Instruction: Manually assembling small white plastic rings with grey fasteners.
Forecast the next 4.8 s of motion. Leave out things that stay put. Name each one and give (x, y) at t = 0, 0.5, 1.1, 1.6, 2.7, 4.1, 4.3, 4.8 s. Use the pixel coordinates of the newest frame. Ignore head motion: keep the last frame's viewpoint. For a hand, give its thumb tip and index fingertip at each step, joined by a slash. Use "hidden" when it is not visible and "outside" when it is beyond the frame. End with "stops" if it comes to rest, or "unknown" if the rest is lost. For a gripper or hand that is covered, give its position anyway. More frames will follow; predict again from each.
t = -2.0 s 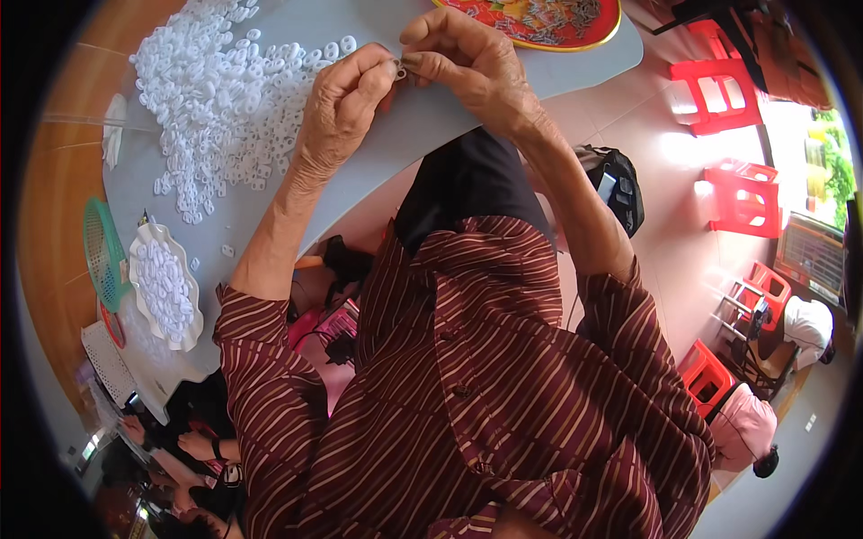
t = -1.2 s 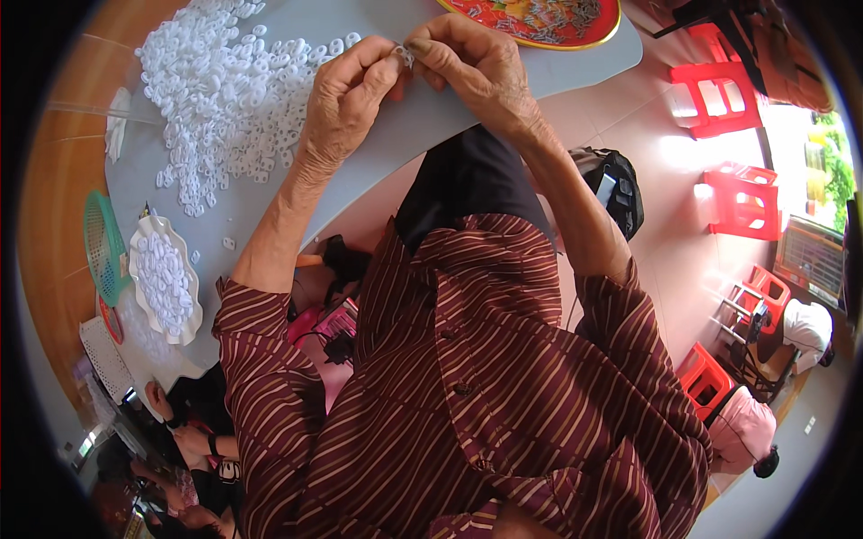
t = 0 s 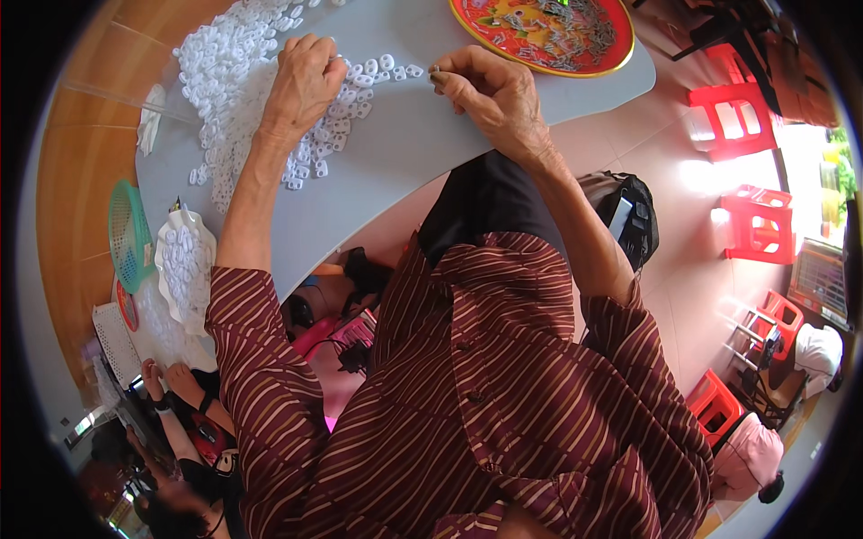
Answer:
white oval plastic cap: hidden (390, 56) (424, 76) (423, 63) (420, 65) (429, 67) (430, 70) (433, 77)
left hand: (335, 60)/(328, 64) (381, 49)/(386, 49) (424, 85)/(438, 72) (414, 62)/(429, 64) (409, 59)/(420, 73) (417, 59)/(413, 70) (419, 62)/(418, 73) (418, 70)/(417, 71)
right hand: (440, 79)/(439, 77) (435, 78)/(431, 71) (442, 68)/(441, 46) (443, 69)/(440, 52) unknown

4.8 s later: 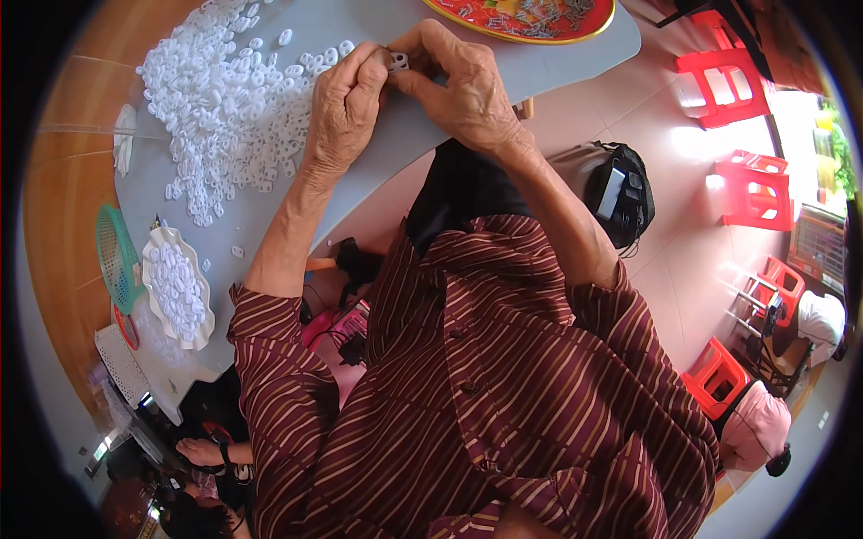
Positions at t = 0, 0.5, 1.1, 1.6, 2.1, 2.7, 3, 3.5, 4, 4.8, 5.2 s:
left hand: (382, 53)/(383, 54) (379, 54)/(386, 62) (379, 57)/(384, 62) (398, 67)/(399, 81) (410, 70)/(411, 84) (415, 73)/(418, 84) (420, 69)/(427, 77) (421, 73)/(426, 83) (420, 73)/(427, 80) (345, 37)/(368, 53) (361, 45)/(380, 48)
right hand: (397, 79)/(404, 54) (395, 81)/(408, 62) (398, 73)/(400, 59) (416, 48)/(412, 44) outside (314, 36)/(316, 33) (281, 47)/(278, 47) (289, 50)/(284, 51) (300, 54)/(299, 48) (381, 32)/(369, 26) (387, 40)/(381, 36)

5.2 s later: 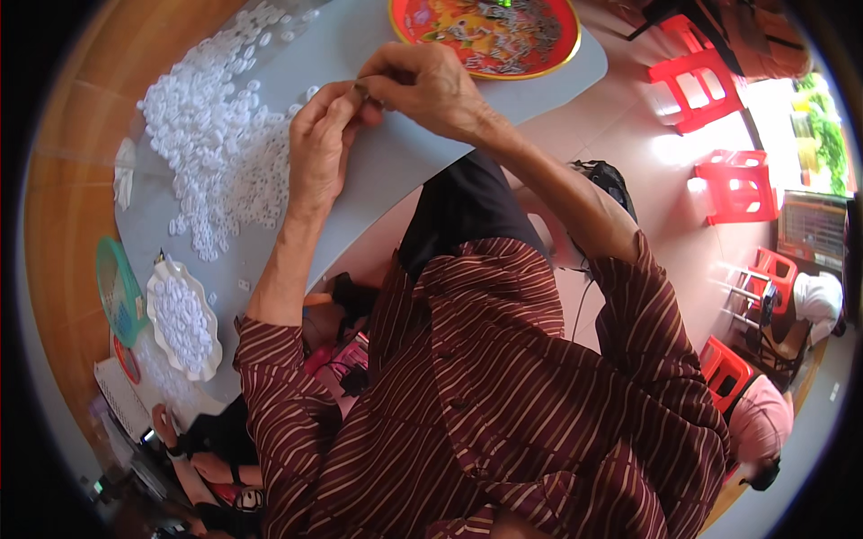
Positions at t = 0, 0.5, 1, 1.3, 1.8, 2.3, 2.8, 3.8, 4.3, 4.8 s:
white plastic ring base: (361, 90) (372, 107) (375, 109) (378, 110) stops
left hand: (349, 91)/(367, 93) (363, 103)/(376, 109) (366, 105)/(379, 113) (369, 107)/(381, 110) (368, 107)/(379, 107) (369, 105)/(382, 113) (368, 103)/(382, 110) (371, 102)/(384, 103) (369, 101)/(385, 100) (370, 102)/(389, 94)
right hand: (373, 85)/(367, 81) (470, 21)/(471, 13) (436, 30)/(440, 25) (431, 33)/(438, 28) (440, 22)/(454, 17) (423, 29)/(431, 23) (429, 20)/(442, 18) (389, 86)/(385, 73) (386, 89)/(385, 76) (380, 89)/(387, 101)

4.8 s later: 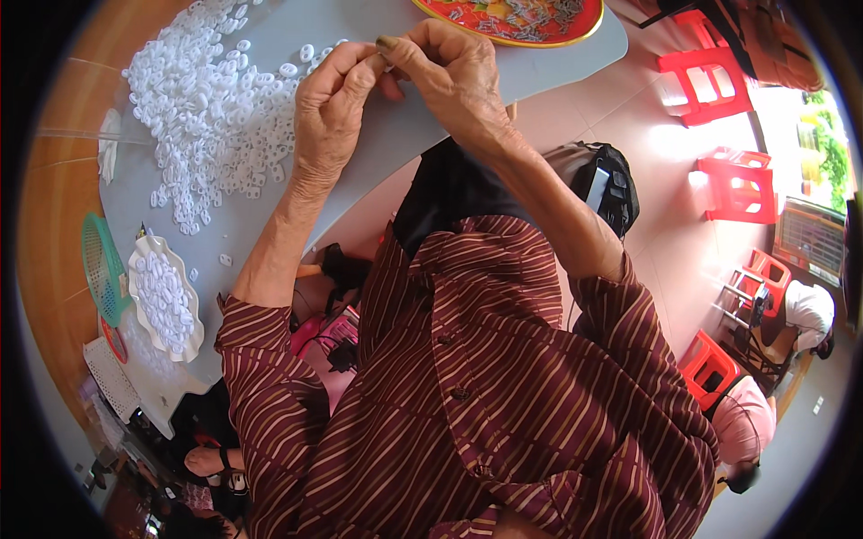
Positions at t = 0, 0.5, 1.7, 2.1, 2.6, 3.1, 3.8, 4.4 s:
white plastic ring base: (386, 62) (397, 58) (402, 51) (401, 61) stops
white oval plastic cap: hidden hidden hidden hidden (351, 44) (392, 54) (384, 52) (382, 40)
left hand: (375, 59)/(397, 53) (384, 67)/(400, 62) (279, 39)/(274, 46) (310, 48)/(296, 54) (339, 42)/(349, 44) (387, 53)/(399, 53) (379, 56)/(389, 40) (365, 38)/(370, 31)
right hand: (387, 45)/(393, 59) (400, 44)/(401, 53) (408, 40)/(403, 49) (408, 60)/(401, 54) (420, 47)/(411, 36) (421, 44)/(410, 37) (415, 50)/(407, 40) (415, 55)/(404, 44)

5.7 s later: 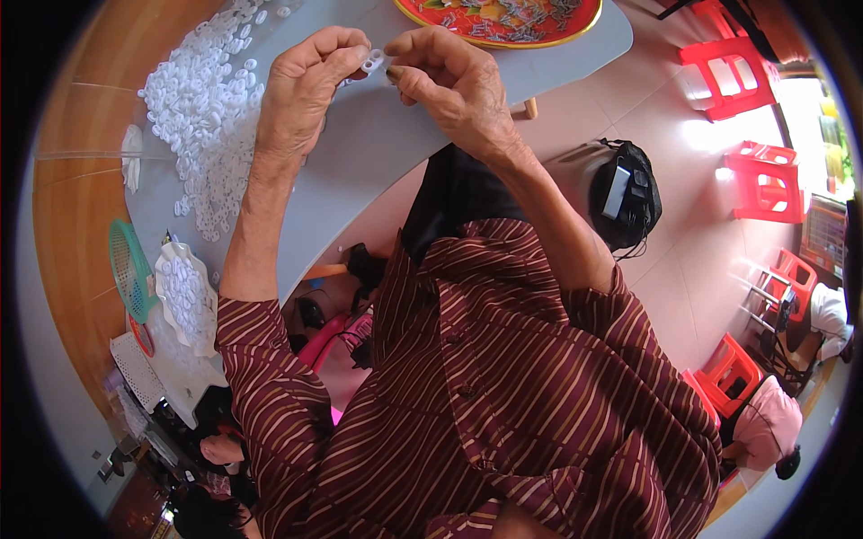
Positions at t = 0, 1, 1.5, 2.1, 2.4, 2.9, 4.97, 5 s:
white oval plastic cap: (374, 59) (386, 59) (383, 70) (386, 81) (388, 88) (386, 86) hidden hidden
left hand: (356, 49)/(367, 47) (372, 55)/(374, 66) (366, 64)/(367, 74) (367, 75)/(371, 75) (368, 78)/(376, 82) (369, 78)/(383, 98) (406, 98)/(407, 111) (407, 98)/(407, 111)
right hand: (399, 73)/(395, 54) (400, 67)/(398, 47) (379, 96)/(383, 62) (381, 102)/(389, 77) (382, 103)/(395, 84) (383, 102)/(392, 89) (307, 83)/(306, 79) (308, 83)/(308, 78)

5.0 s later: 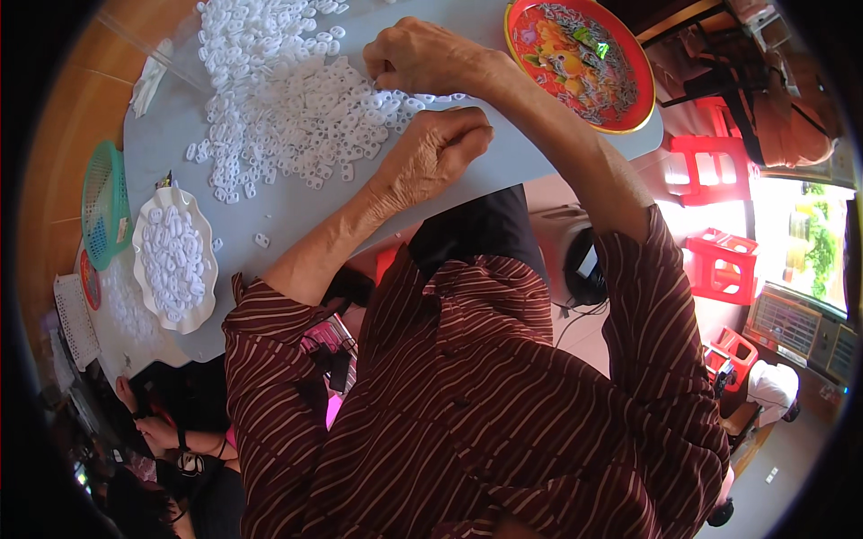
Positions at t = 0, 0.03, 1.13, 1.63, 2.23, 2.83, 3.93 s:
left hand: (489, 133)/(480, 143) (489, 133)/(480, 143) (488, 133)/(478, 142) (486, 138)/(478, 141) (486, 139)/(478, 141) (483, 130)/(468, 140) (449, 82)/(446, 91)
right hand: (384, 76)/(382, 72) (385, 76)/(385, 72) (389, 77)/(382, 69) (386, 74)/(369, 63) (379, 78)/(375, 69) (410, 50)/(403, 43) (466, 82)/(457, 74)

